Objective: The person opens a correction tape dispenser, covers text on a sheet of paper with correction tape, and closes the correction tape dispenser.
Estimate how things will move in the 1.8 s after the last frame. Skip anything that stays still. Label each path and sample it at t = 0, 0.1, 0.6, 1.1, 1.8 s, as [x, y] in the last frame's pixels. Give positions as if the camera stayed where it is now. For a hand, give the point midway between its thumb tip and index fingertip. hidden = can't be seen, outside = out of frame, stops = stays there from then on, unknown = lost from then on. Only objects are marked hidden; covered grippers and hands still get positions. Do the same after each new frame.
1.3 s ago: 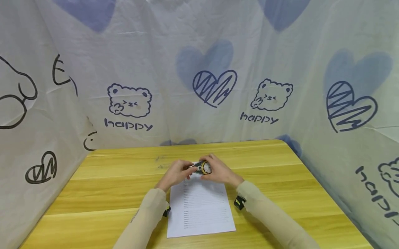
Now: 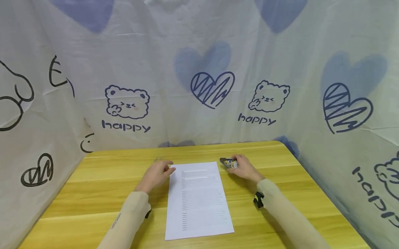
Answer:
correction tape dispenser: [229, 163] [231, 165] [237, 164] [242, 164] [243, 164]
right hand: [227, 162] [228, 163] [234, 163] [239, 163] [240, 162]

